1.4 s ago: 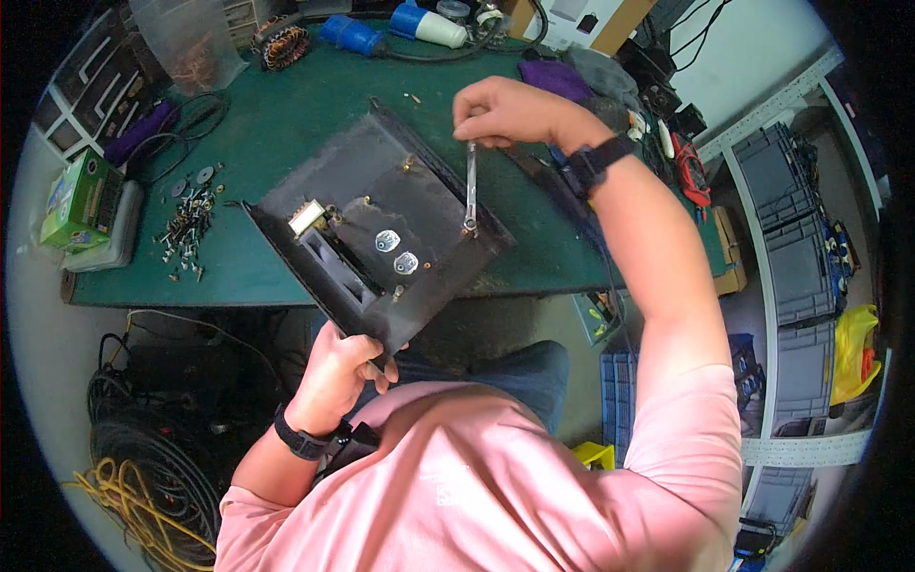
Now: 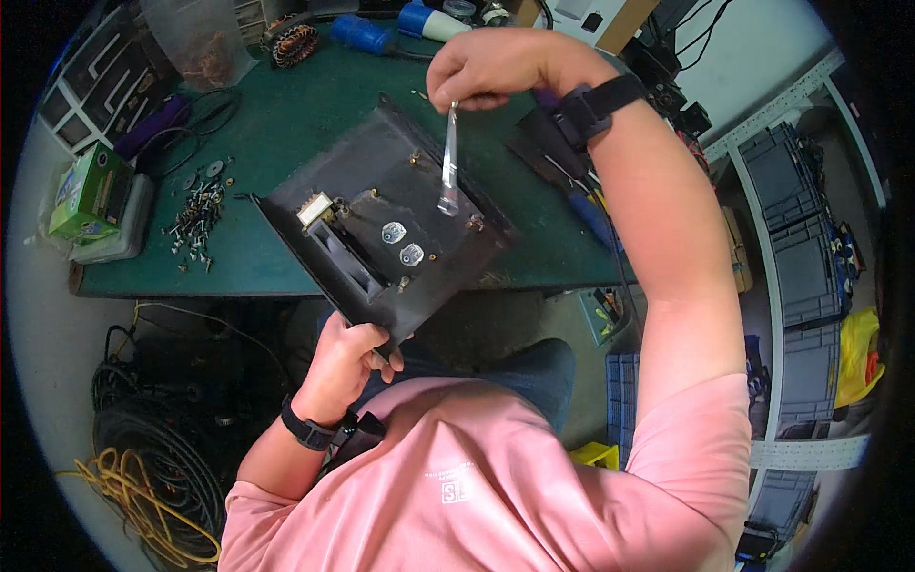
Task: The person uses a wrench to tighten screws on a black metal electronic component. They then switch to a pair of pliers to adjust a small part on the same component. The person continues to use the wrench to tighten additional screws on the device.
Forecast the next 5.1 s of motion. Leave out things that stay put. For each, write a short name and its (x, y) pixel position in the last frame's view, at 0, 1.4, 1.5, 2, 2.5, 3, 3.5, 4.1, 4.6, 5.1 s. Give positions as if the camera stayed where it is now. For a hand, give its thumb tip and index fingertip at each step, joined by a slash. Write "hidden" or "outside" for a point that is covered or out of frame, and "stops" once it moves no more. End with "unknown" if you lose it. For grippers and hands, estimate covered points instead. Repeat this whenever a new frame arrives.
silver ring wrench: (450, 157) (434, 326) (430, 327) (468, 285) (412, 239) (386, 217) (467, 309) (515, 297) (534, 288) (523, 286)
left hand: (381, 333)/(400, 318) (369, 315)/(381, 314) (368, 315)/(380, 314) (369, 319)/(383, 309) (365, 326)/(380, 310) (370, 324)/(383, 313) (373, 325)/(385, 312) (352, 293)/(378, 305) (430, 283)/(426, 294) (458, 297)/(442, 305)
right hand: (443, 108)/(452, 114) (432, 333)/(437, 370) (429, 333)/(432, 372) (477, 293)/(496, 306) (427, 210)/(436, 209) (393, 190)/(391, 185) (466, 335)/(482, 359) (517, 313)/(512, 344) (546, 296)/(533, 333) (538, 289)/(526, 329)

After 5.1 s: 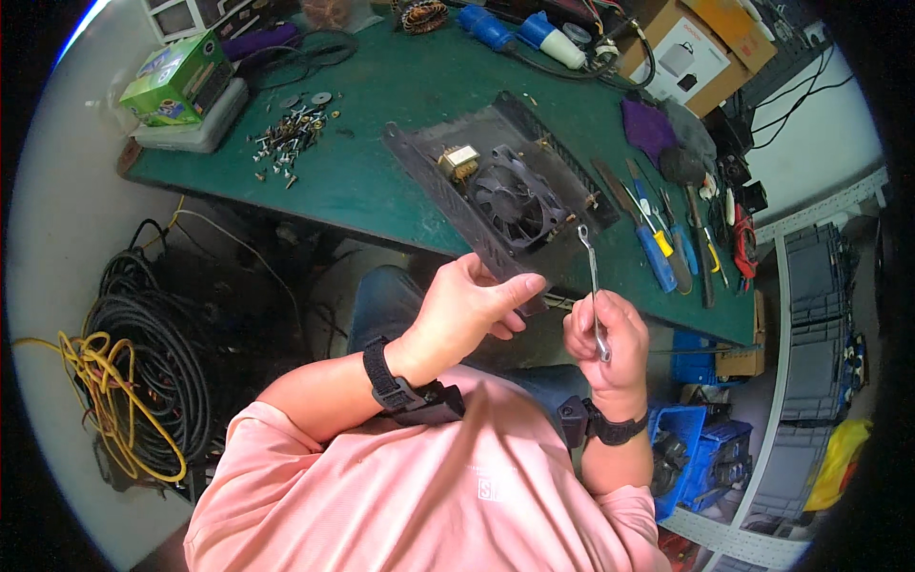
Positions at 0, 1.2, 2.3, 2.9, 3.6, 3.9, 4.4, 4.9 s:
silver ring wrench: (595, 286) (626, 291) (559, 296) (578, 283) (548, 213) (546, 209) (606, 273) (551, 297)
black metal chassis with fan: (500, 189) (506, 182) (516, 203) stops
left hand: (539, 278)/(514, 286) (559, 307)/(538, 286) (520, 288)/(517, 295) (521, 287)/(518, 288) (517, 290)/(514, 296) stops
right hand: (607, 292)/(587, 326) (639, 296)/(615, 326) (559, 297)/(548, 337) (579, 291)/(578, 319) (559, 190)/(561, 186) (552, 186)/(547, 176) (600, 289)/(602, 320) (545, 300)/(541, 333)

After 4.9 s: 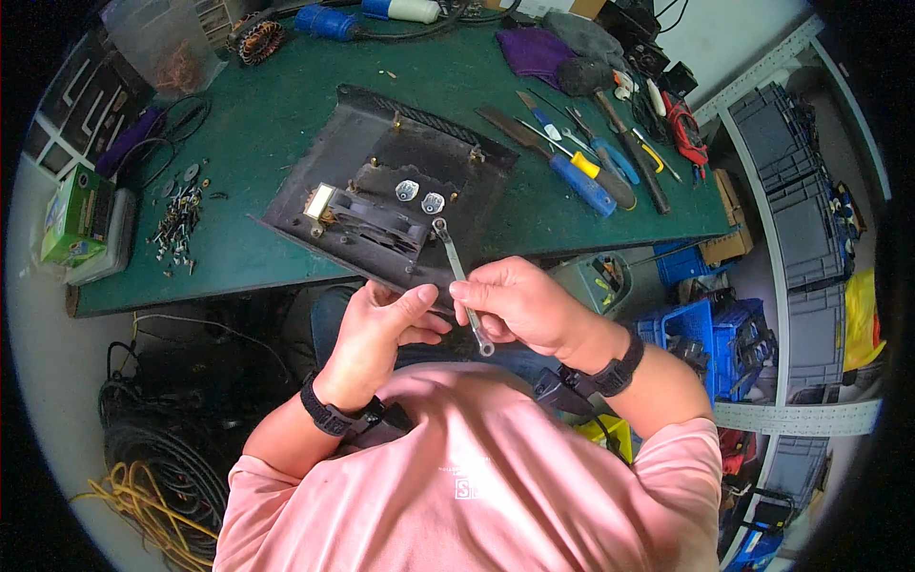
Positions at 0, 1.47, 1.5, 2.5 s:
silver ring wrench: (460, 282) (496, 200) (502, 215) (470, 285)
right hand: (454, 288)/(464, 323) (502, 223)/(521, 230) (503, 246)/(522, 258) (456, 293)/(472, 325)

